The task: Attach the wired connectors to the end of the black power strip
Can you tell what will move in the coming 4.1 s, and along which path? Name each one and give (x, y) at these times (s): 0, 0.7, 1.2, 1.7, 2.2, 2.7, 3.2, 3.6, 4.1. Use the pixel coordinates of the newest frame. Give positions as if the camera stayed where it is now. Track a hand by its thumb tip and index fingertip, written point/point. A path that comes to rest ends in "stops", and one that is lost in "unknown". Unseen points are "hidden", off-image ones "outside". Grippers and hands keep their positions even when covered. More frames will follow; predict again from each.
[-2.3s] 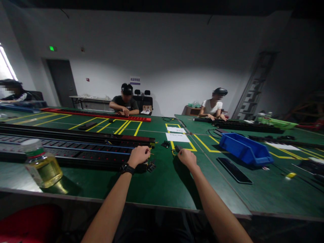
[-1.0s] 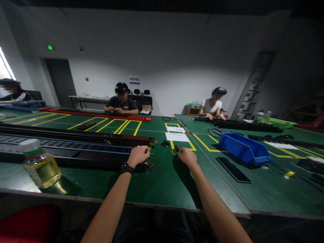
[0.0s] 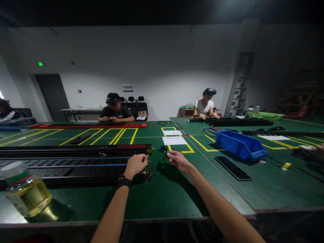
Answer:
black connector with short wires: (166, 153) (152, 166) (150, 166) stops
right hand: (165, 154)/(168, 155) (159, 166)/(155, 167) (159, 169)/(150, 168) (159, 171)/(148, 168) (166, 159)/(163, 157) (166, 158)/(169, 157) (167, 159)/(165, 159) stops

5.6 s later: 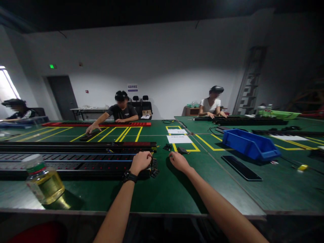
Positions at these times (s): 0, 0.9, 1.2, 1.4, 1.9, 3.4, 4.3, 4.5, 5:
right hand: (172, 158)/(170, 157) (162, 148)/(159, 148) (161, 147)/(159, 146) (161, 147)/(160, 144) (161, 146)/(160, 144) (179, 147)/(176, 142) (166, 146)/(165, 145) stops

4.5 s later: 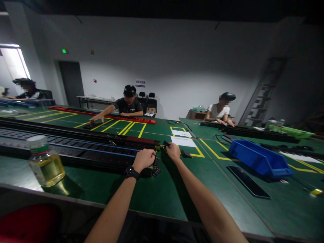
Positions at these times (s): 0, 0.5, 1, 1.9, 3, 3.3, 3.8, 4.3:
left hand: (152, 155)/(155, 157) (152, 156)/(155, 157) (152, 155)/(155, 157) (152, 156)/(155, 158) (152, 154)/(155, 156) (152, 154)/(154, 155) (153, 152)/(155, 152) (157, 143)/(158, 143)

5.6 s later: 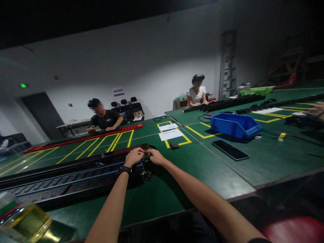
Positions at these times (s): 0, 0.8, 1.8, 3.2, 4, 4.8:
black connector with short wires: (174, 146) hidden (150, 149) (147, 155) stops

